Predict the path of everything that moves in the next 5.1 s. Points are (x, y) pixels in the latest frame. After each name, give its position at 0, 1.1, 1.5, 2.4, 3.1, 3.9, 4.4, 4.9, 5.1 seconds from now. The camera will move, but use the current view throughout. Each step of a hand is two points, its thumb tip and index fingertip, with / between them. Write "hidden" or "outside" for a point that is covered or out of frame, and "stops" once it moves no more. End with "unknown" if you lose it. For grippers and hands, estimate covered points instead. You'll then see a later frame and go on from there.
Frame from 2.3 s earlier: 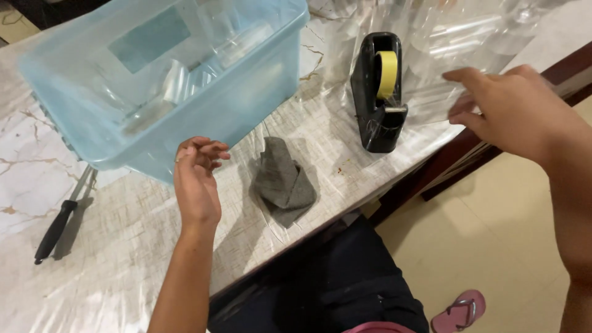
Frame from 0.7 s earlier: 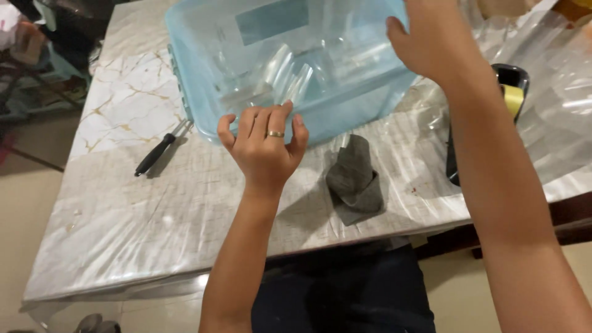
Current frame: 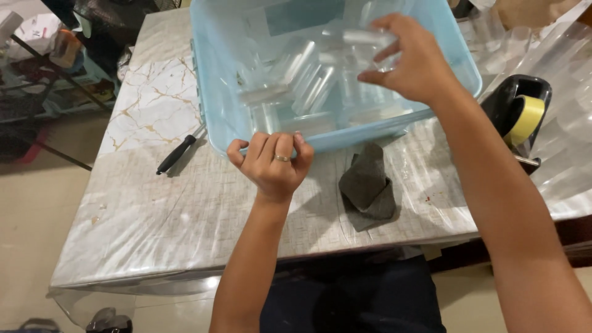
light blue plastic bin: (328, 69) (308, 70) stops
dark grey cloth: (367, 188) (367, 188) (367, 188) (377, 179) (343, 149) (340, 168) (346, 175) (346, 150) (336, 151)
curled clear plastic sheet: (363, 51) (320, 161) (336, 133) (310, 145) (319, 151) (320, 168) (329, 174) (328, 159) (325, 160)
left hand: (292, 133)/(292, 145) (261, 118)/(258, 94) (330, 159)/(317, 158) (315, 152)/(309, 144) (325, 151)/(310, 130) (325, 176)/(327, 128) (326, 169)/(345, 140) (325, 158)/(316, 126) (321, 144)/(314, 130)
right hand: (358, 88)/(374, 31) (333, 154)/(331, 119) (355, 129)/(370, 97) (367, 179)/(363, 154) (361, 152)/(335, 137) (351, 162)/(328, 152) (339, 203)/(327, 165) (343, 160)/(338, 144) (367, 147)/(328, 133)

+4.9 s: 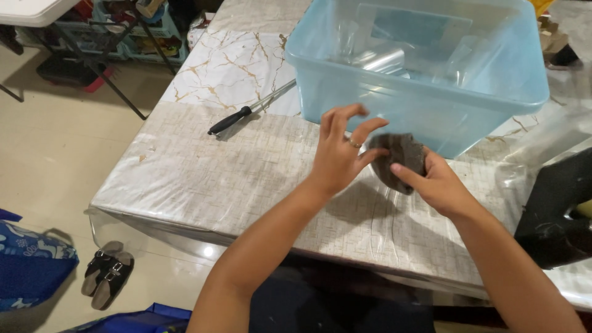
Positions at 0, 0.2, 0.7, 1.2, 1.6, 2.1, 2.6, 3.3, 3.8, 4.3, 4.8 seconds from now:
dark grey cloth: (398, 160) (392, 156) (422, 138) (379, 150) (412, 130) (372, 153) (356, 172) (372, 156) (371, 154) (395, 140) (351, 174)
curled clear plastic sheet: (384, 162) (382, 161) (412, 161) (402, 152) (412, 145) (386, 160) (357, 190) (384, 191) (389, 212) (389, 211) (372, 220)
left hand: (385, 159)/(390, 123) (383, 144)/(380, 129) (408, 153)/(422, 129) (368, 118)/(385, 130) (367, 125)/(398, 125) (356, 122)/(394, 121) (355, 125)/(375, 120) (355, 126)/(387, 115) (348, 126)/(378, 119) (356, 131)/(387, 133) (338, 120)/(376, 112)
right hand: (397, 167)/(394, 151) (436, 159)/(391, 136) (463, 159)/(420, 123) (378, 200)/(368, 148) (412, 178)/(408, 115) (386, 180)/(372, 137) (382, 217)/(344, 168) (362, 196)/(371, 139) (359, 198)/(363, 141) (371, 170)/(392, 121) (349, 221)/(347, 166)

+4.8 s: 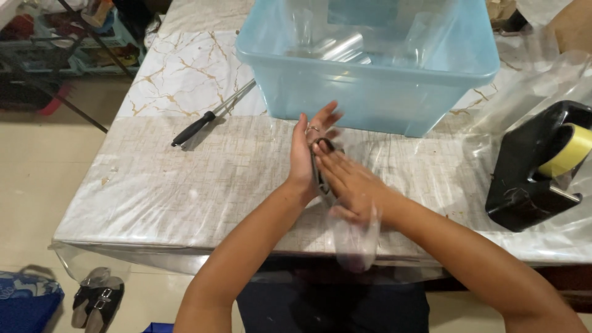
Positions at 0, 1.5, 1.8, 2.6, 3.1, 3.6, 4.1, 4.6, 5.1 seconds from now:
dark grey cloth: (323, 165) (363, 130) (344, 152) (335, 163) (384, 159) (419, 125) (349, 151) (327, 171) (348, 157)
curled clear plastic sheet: (350, 208) (368, 159) (354, 174) (338, 163) (358, 165) (365, 147) (340, 170) (325, 155) (336, 139)
left hand: (303, 112)/(341, 98) (318, 118)/(362, 120) (317, 122)/(340, 126) (322, 125)/(322, 113) (348, 125)/(365, 133) (337, 118)/(322, 89) (318, 111)/(367, 100) (315, 117)/(341, 95) (285, 108)/(368, 112)
right hand: (328, 212)/(319, 157) (343, 167)/(349, 111) (328, 187)/(335, 128) (338, 190)/(317, 165) (373, 144)/(376, 123) (399, 129)/(427, 107) (332, 204)/(335, 140) (319, 231)/(312, 171) (336, 195)/(338, 146)

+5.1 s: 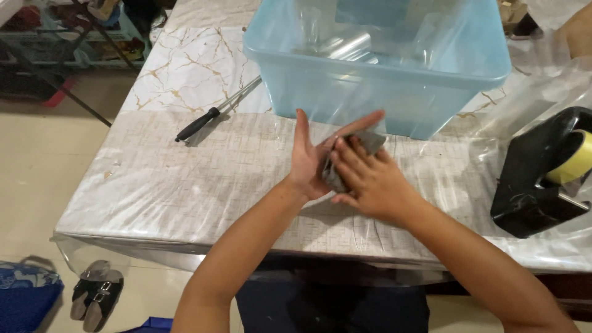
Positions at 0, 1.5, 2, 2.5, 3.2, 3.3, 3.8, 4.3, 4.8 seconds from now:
dark grey cloth: (352, 157) (389, 141) (392, 135) (393, 135) (383, 141) (389, 141) (392, 142) (427, 151) (410, 157)
curled clear plastic sheet: (340, 139) (346, 118) (357, 201) (355, 220) (333, 230) (319, 234) (348, 215) (357, 155) (345, 133)
left hand: (290, 106)/(374, 112) (357, 135)/(391, 128) (364, 153)/(370, 112) (371, 155)/(378, 119) (351, 131)/(369, 107) (357, 144)/(377, 119) (386, 173)/(375, 114) (345, 126)/(340, 90) (322, 109)/(308, 85)
right hand: (338, 195)/(341, 146) (418, 149)/(371, 134) (419, 149)/(371, 129) (418, 152)/(379, 127) (419, 158)/(381, 126) (422, 155)/(383, 121) (417, 155)/(386, 104) (416, 121)/(416, 109) (404, 122)/(391, 119)

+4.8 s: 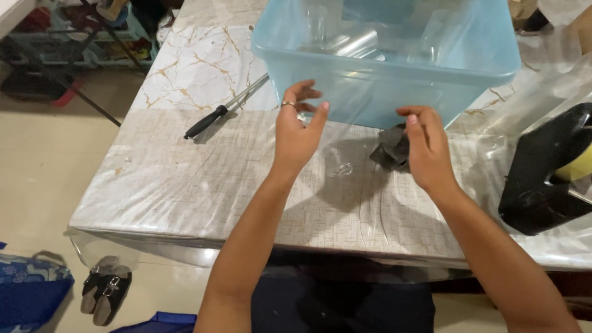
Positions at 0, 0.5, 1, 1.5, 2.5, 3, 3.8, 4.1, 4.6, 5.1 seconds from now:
curled clear plastic sheet: (352, 130) (328, 147) (337, 162) (356, 153) (364, 143) (366, 145) (367, 153) (356, 151) (368, 146) (370, 148)
left hand: (329, 105)/(314, 81) (284, 89)/(273, 87) (325, 107)/(326, 114) (340, 123)/(343, 125) (370, 172)/(366, 116) (375, 177)/(373, 124) (354, 128)/(349, 99) (348, 130)/(350, 115) (350, 138)/(355, 133) (354, 142)/(361, 141)
right hand: (412, 119)/(398, 116) (371, 145)/(375, 124) (342, 195)/(349, 138) (357, 179)/(363, 124) (369, 154)/(394, 104) (358, 168)/(380, 112) (410, 125)/(392, 124) (392, 133)/(377, 136) (409, 126)/(397, 127) (412, 128)/(398, 131)

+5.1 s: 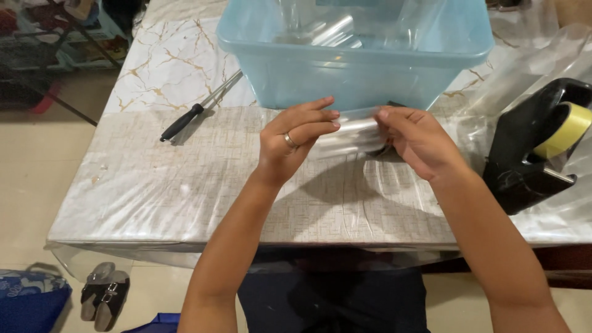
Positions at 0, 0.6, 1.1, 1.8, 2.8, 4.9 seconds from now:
curled clear plastic sheet: (348, 132) (354, 108) (303, 124) (323, 121) (348, 113) (329, 88)
left hand: (329, 127)/(335, 126) (336, 119)/(342, 112) (313, 138)/(308, 138) (331, 143)/(325, 140) (331, 117)/(343, 115) (330, 107)/(327, 101)
right hand: (390, 108)/(377, 113) (383, 108)/(374, 113) (386, 102)/(380, 96) (354, 129)/(360, 101) (375, 110)/(372, 117) unknown

